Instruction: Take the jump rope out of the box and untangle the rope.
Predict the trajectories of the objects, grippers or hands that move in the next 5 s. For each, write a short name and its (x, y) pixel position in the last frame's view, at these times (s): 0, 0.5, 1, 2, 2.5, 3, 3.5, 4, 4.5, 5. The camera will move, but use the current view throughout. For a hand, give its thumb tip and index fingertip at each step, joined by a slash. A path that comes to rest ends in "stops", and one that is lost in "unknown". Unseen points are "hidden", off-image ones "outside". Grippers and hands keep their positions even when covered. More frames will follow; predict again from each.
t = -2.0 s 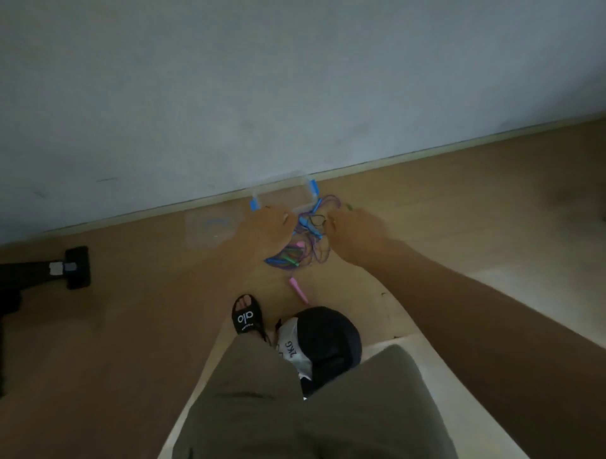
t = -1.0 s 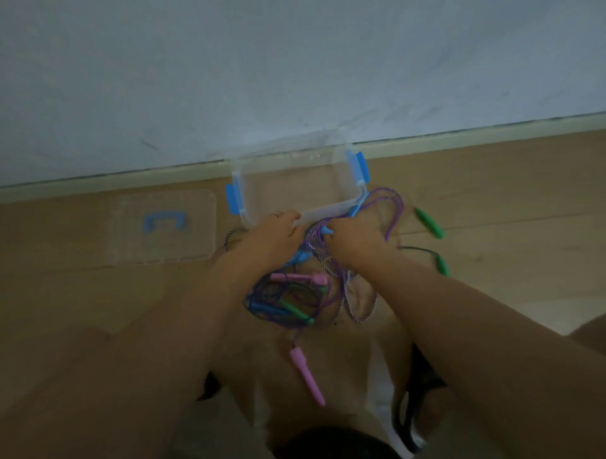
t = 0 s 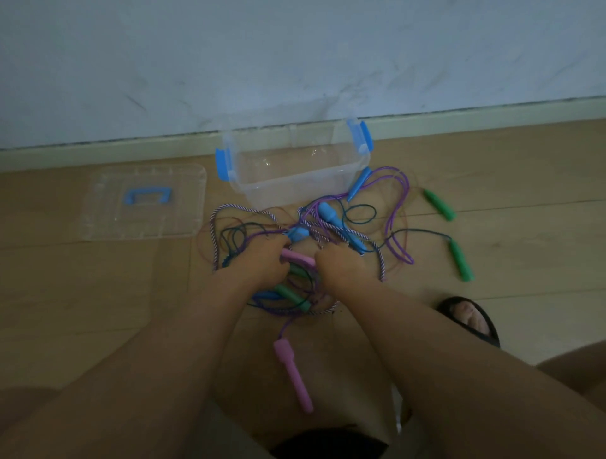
yellow jump rope with blue handles: (298, 252) (292, 186) (293, 115) (300, 141) (294, 190) (279, 159) (292, 208) (269, 157) (320, 207) (284, 179)
left hand: (287, 260)/(290, 247) (290, 157)/(290, 183) (258, 59)/(260, 119) (287, 112)/(280, 143) (292, 155)/(283, 148) (236, 137)/(236, 153) (275, 202)/(265, 148) (211, 150)/(193, 187) (282, 174)/(277, 178) (217, 218)/(196, 184)
right hand: (328, 266)/(322, 258) (285, 130)/(288, 129) (295, 48)/(303, 72) (342, 164)/(314, 141) (288, 209)/(300, 167) (300, 160)/(342, 172) (256, 146)/(274, 186) (294, 149)/(323, 177) (248, 112)/(274, 178) (308, 128)/(336, 171)

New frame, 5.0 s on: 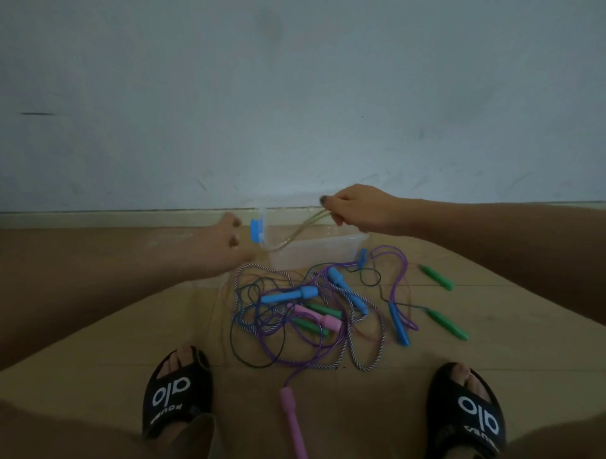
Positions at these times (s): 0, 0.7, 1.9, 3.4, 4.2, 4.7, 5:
yellow jump rope with blue handles: (303, 227) (300, 203) (332, 266) (326, 257) (295, 243) (295, 242) (296, 237)
left hand: (253, 252)/(242, 231) (240, 238)/(230, 234) (297, 242)/(302, 240) (335, 239)/(326, 249) (297, 252)/(281, 257) (304, 251)/(287, 247) (298, 239)/(282, 239)
right hand: (321, 196)/(338, 224) (331, 188)/(350, 215) (299, 222)/(309, 241) (312, 205)/(313, 213) (318, 215)/(318, 191) (300, 217)/(307, 233) (303, 208)/(314, 232)

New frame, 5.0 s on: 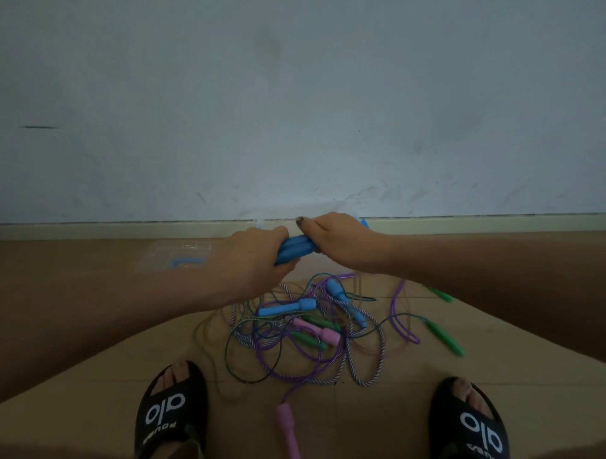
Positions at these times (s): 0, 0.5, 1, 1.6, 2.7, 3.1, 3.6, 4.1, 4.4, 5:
yellow jump rope with blue handles: (294, 249) (269, 229) (273, 269) (291, 265) (287, 252) (281, 214) (258, 242) (265, 254) (266, 264) (286, 242)
left hand: (296, 251)/(280, 251) (271, 236)/(257, 251) (291, 292)/(272, 266) (309, 278)/(312, 259) (304, 257)/(283, 270) (284, 209)/(273, 243) (271, 243)/(244, 253) (283, 263)/(262, 254) (293, 275)/(283, 267) (289, 248)/(276, 253)
right hand: (301, 220)/(313, 245) (310, 250)/(301, 246) (283, 267)/(292, 288) (293, 246)/(297, 240) (279, 231)/(286, 235) (296, 230)/(299, 240) (270, 243)/(283, 262) (273, 232)/(283, 253) (265, 237)/(285, 258) (300, 228)/(306, 246)

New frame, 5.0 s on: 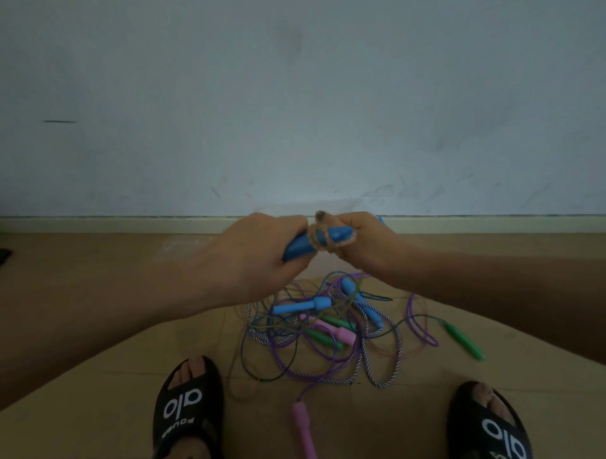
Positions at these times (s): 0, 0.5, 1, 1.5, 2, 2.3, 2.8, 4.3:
yellow jump rope with blue handles: (311, 242) (283, 248) (318, 260) (287, 226) (295, 270) (320, 248) (283, 256) (301, 281)
left hand: (315, 249)/(303, 253) (272, 252)/(264, 255) (311, 255)/(301, 249) (282, 237)/(267, 244) (279, 270)/(267, 274) (305, 256)/(302, 250) (275, 273)/(260, 272) (286, 279)/(280, 281)
right hand: (324, 228)/(331, 246) (286, 259)/(310, 281) (283, 206)/(323, 226) (312, 250)/(336, 286) (257, 204)/(307, 224) (306, 230)/(328, 241) (276, 273)/(312, 293) (273, 216)/(319, 230)

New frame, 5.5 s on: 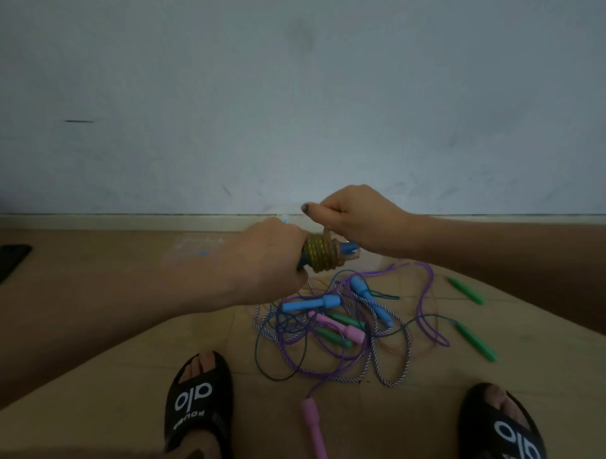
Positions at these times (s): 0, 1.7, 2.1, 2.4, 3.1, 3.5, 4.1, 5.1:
yellow jump rope with blue handles: (322, 253) (317, 238) (306, 248) (282, 232) (275, 240) (275, 245) (272, 241) (286, 234)
left hand: (305, 258)/(301, 260) (358, 257)/(310, 272) (313, 217)/(307, 269) (284, 207)/(296, 239) (282, 217)/(287, 250) (284, 223)/(286, 248) (281, 222)/(285, 243) (286, 213)/(296, 233)

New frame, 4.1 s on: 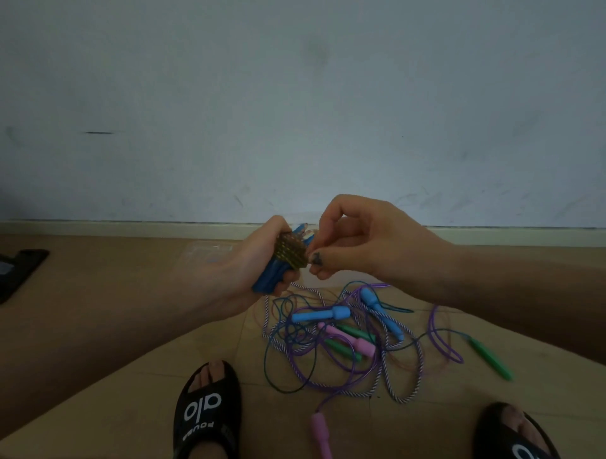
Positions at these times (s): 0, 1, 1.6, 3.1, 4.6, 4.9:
yellow jump rope with blue handles: (287, 255) (300, 247) (306, 248) (311, 262) (317, 203) (331, 215)
left hand: (295, 235)/(299, 256) (300, 226)/(309, 246) (304, 226)/(308, 242) (308, 236)/(309, 259) (327, 217)/(314, 214) (342, 223)/(321, 225)
right hand: (318, 259)/(325, 243) (334, 232)/(326, 236) (336, 229)/(336, 228) (329, 264)/(322, 270) (326, 170)/(321, 153) (331, 210)/(331, 219)

